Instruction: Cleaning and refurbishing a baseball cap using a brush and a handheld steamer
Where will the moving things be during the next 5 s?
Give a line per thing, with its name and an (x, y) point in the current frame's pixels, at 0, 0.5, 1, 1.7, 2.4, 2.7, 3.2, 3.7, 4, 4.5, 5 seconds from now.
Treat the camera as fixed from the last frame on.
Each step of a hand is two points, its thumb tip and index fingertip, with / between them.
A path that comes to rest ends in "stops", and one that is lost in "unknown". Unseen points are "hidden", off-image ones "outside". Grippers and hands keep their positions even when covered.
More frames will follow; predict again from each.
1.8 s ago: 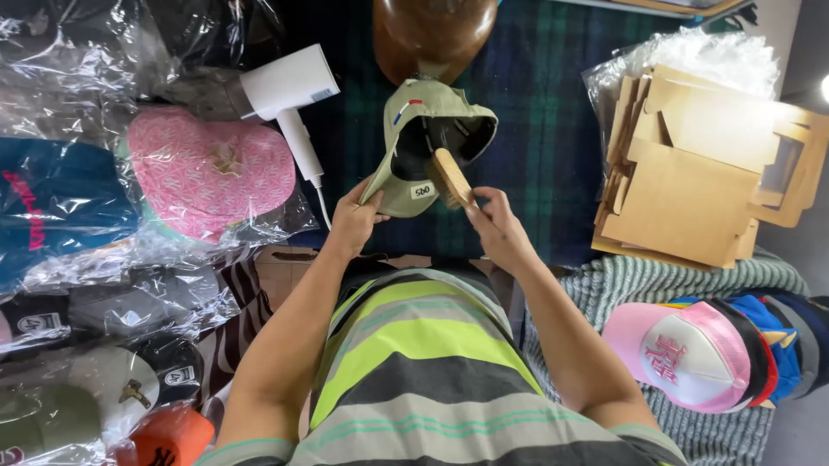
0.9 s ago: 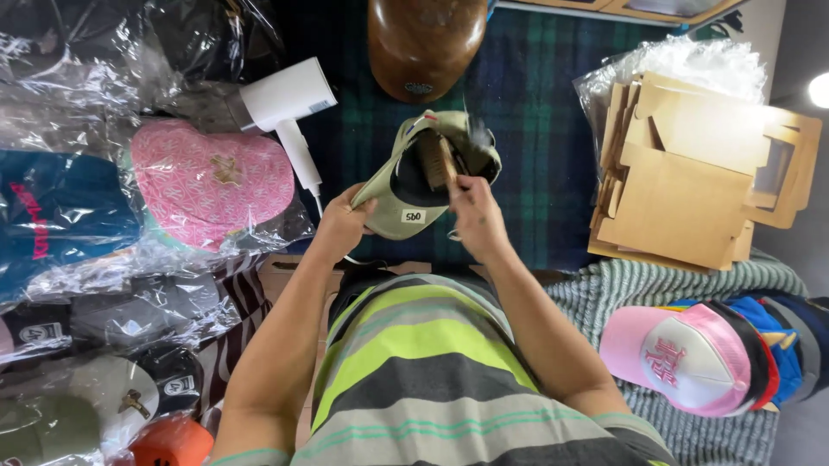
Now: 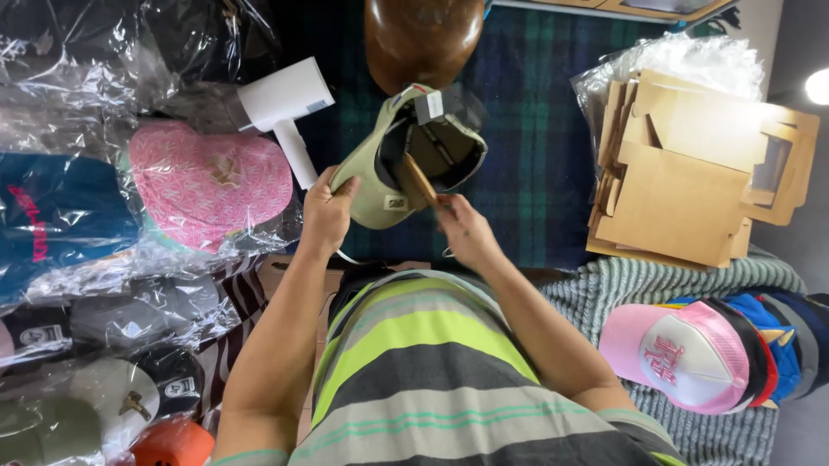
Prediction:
light olive baseball cap: (408, 157) (414, 172) (426, 164) (424, 169) (422, 163) (404, 160) (418, 159) (406, 139) (398, 129) (411, 124) (415, 122)
wooden bristle brush: (421, 183) (439, 170) (430, 165) (425, 152) (447, 172) (474, 180) (434, 55) (445, 54) (434, 169) (422, 165) (407, 156)
left hand: (358, 178)/(362, 175) (369, 185)/(374, 182) (372, 184)/(375, 181) (371, 190)/(377, 191) (376, 166)/(377, 161) (361, 149)/(356, 141) (399, 118)/(398, 114) (378, 144)/(379, 132) (364, 136)/(370, 132) (373, 125)/(383, 125) (380, 133)/(382, 121)
right hand: (443, 213)/(443, 202) (450, 200)/(448, 186) (450, 202)/(449, 190) (440, 186)/(436, 179) (462, 207)/(461, 194) (486, 210)/(495, 194) (444, 114)/(449, 100) (439, 100)/(456, 93) (457, 206)/(454, 181) (441, 208)/(436, 190) (423, 196)/(420, 183)

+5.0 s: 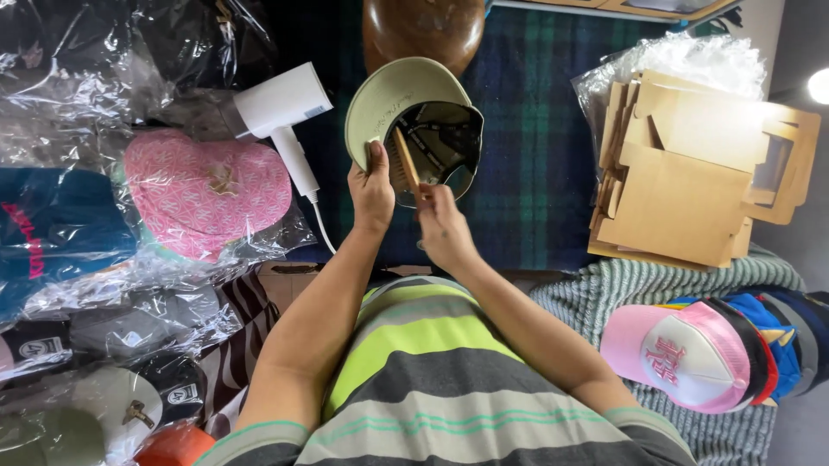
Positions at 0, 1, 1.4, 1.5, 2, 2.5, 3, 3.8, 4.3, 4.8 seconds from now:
light olive baseball cap: (413, 131) (405, 138) (410, 142) (411, 138) (416, 145) (413, 142) (406, 149) (398, 168) (401, 164) (411, 170)
wooden bristle brush: (405, 166) (437, 188) (417, 197) (450, 183) (414, 165) (406, 180) (439, 196) (482, 128) (483, 122) (406, 191)
left hand: (378, 143)/(379, 130) (369, 148)/(373, 137) (377, 153)/(373, 135) (375, 153)/(370, 135) (383, 162)/(380, 145) (379, 161)/(372, 143) (372, 162)/(366, 142) (365, 218)/(336, 214) (358, 164)/(347, 155) (363, 174)/(359, 170)
right hand: (423, 205)/(419, 192) (448, 212)/(451, 196) (431, 221)/(429, 211) (468, 215)/(467, 211) (435, 210)/(434, 199) (423, 217)/(419, 209) (454, 211)/(459, 201) (468, 172)/(485, 170) (475, 160)/(492, 176) (436, 208)/(425, 198)

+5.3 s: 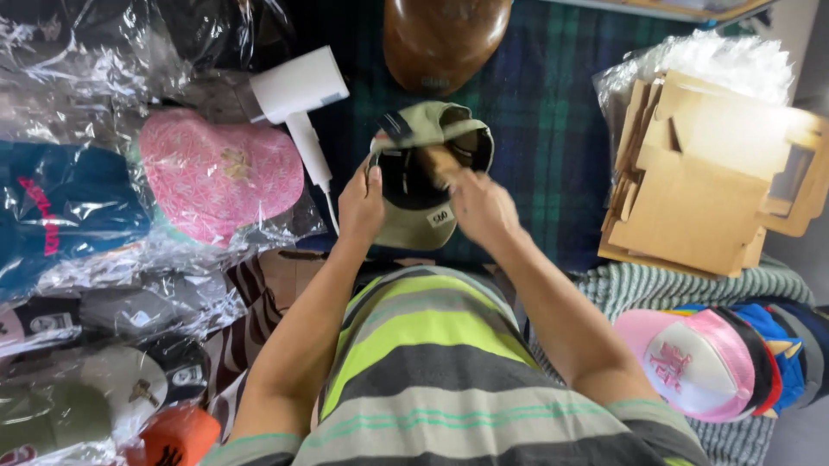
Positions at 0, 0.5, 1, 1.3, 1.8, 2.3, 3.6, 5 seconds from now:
light olive baseball cap: (427, 171) (435, 170) (441, 178) (445, 171) (418, 185) (419, 169) (407, 135) (425, 152)
wooden bristle brush: (443, 168) (418, 179) (442, 184) (420, 191) (460, 133) (461, 66) (400, 175) (521, 92)
left hand: (378, 163)/(371, 159) (393, 167)/(386, 158) (403, 170)/(394, 157) (408, 164)/(396, 148) (415, 151)/(400, 144) (367, 177)/(331, 134) (365, 140)/(370, 128) (425, 111)/(417, 97)
right hand: (448, 190)/(453, 179) (427, 207)/(426, 190) (455, 211)/(458, 203) (434, 220)/(434, 207) (461, 179)/(486, 175) (458, 130)/(468, 119) (411, 215)/(406, 194) (511, 133)/(522, 128)

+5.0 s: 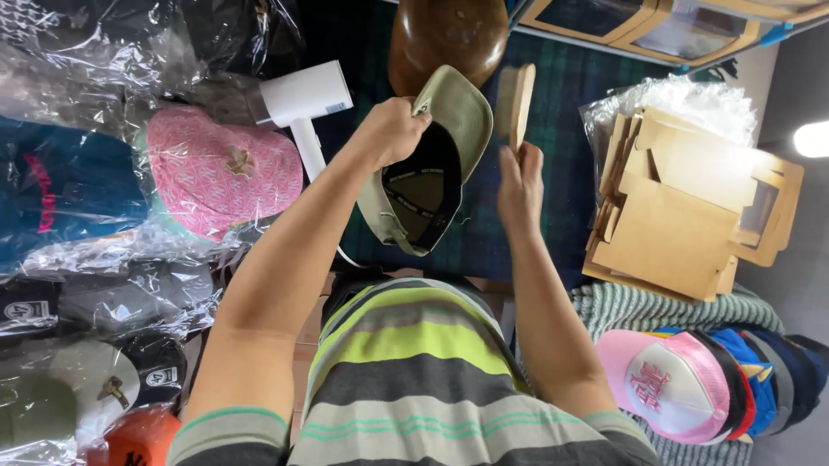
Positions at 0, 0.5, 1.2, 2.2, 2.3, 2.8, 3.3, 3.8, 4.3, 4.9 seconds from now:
light olive baseball cap: (425, 160) (438, 162) (449, 156) (434, 139) (438, 147) (449, 144) (434, 123) (447, 136) (451, 148) (442, 138)
wooden bristle brush: (517, 111) (435, 188) (418, 220) (414, 191) (443, 161) (427, 187) (458, 185) (447, 176) (448, 169) (416, 205)
left hand: (428, 121)/(421, 110) (445, 125)/(436, 127) (447, 123)/(443, 113) (420, 105)/(415, 96) (429, 111)/(424, 102) (429, 115)/(429, 107) (399, 121)/(397, 108) (412, 134)/(409, 120) (437, 126)/(437, 114) (424, 103)/(427, 94)
right hand: (506, 148)/(516, 145) (464, 215)/(453, 203) (437, 233)/(429, 216) (432, 215)/(432, 205) (463, 190)/(471, 189) (447, 208)/(445, 193) (488, 212)/(482, 196) (467, 208)/(461, 192) (474, 187)/(455, 165) (435, 228)/(426, 211)

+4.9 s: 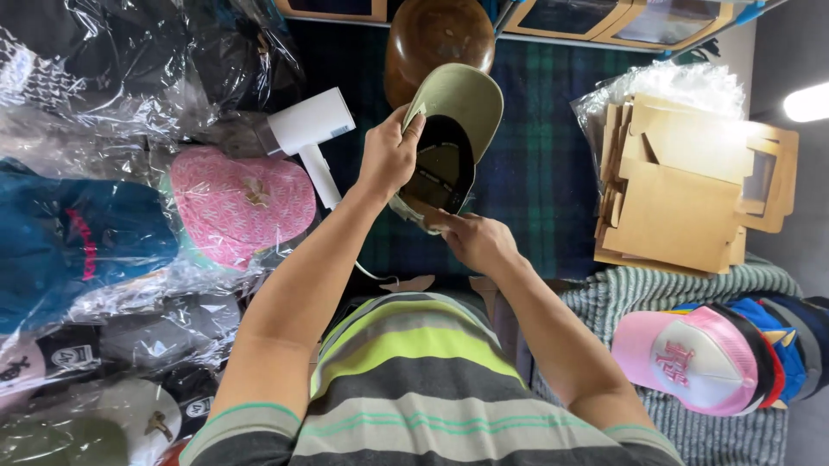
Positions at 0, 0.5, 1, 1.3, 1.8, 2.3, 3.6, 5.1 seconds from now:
light olive baseball cap: (444, 145) (448, 149) (454, 134) (460, 135) (446, 149) (435, 151) (458, 188) (461, 192)
wooden bristle brush: (425, 211) (434, 209) (445, 188) (455, 168) (462, 165) (461, 197) (505, 136) (501, 123)
left hand: (424, 115)/(425, 106) (425, 122)/(428, 112) (429, 113)/(429, 104) (432, 114)/(431, 107) (418, 131)/(414, 124) (396, 132)/(398, 131) (429, 208)/(411, 172) (418, 233)/(392, 212)
right hand: (446, 230)/(435, 216) (457, 228)/(454, 219) (469, 210)/(469, 201) (477, 188)/(469, 172) (484, 192)/(484, 172) (496, 221)/(483, 198) (506, 171)/(520, 152) (518, 164)/(528, 132)

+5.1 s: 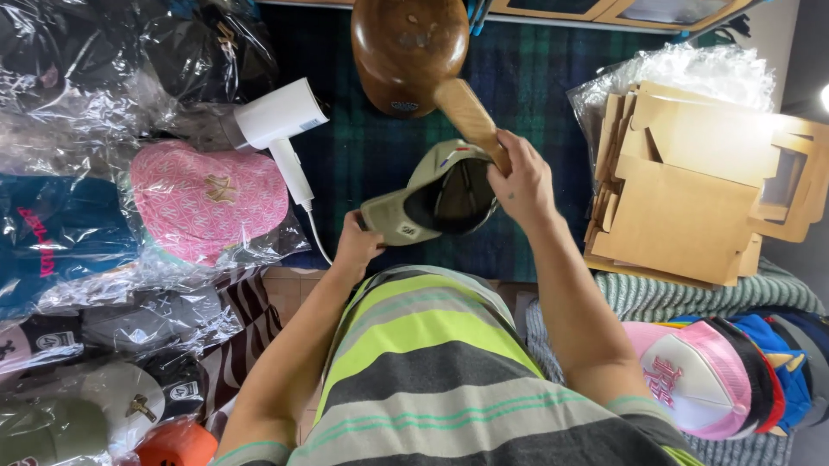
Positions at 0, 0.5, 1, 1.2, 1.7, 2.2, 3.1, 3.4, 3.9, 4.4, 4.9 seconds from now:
light olive baseball cap: (431, 194) (432, 184) (395, 167) (407, 166) (410, 184) (425, 177) (406, 166) (402, 160) (377, 170) (365, 165) (374, 146)
wooden bristle brush: (471, 122) (420, 108) (414, 170) (417, 187) (420, 172) (415, 183) (447, 168) (439, 167) (454, 172) (498, 195) (492, 180)
left hand: (388, 235)/(365, 212) (402, 193)/(397, 182) (357, 201)/(345, 179) (368, 204)/(358, 181) (370, 200)/(365, 183) (384, 187)/(380, 172) (359, 162)/(360, 151) (373, 164)/(352, 142) (330, 165)/(323, 157) (337, 151)/(345, 142) (380, 181)/(395, 165)
right hand: (491, 166)/(499, 133) (450, 138)/(454, 114) (444, 215)/(438, 188) (438, 217)/(436, 204) (440, 196)/(439, 182) (444, 215)/(438, 203) (451, 205)/(466, 190) (431, 208)/(453, 180) (472, 202)/(471, 183) (499, 210)/(506, 204) (462, 159)/(449, 171)

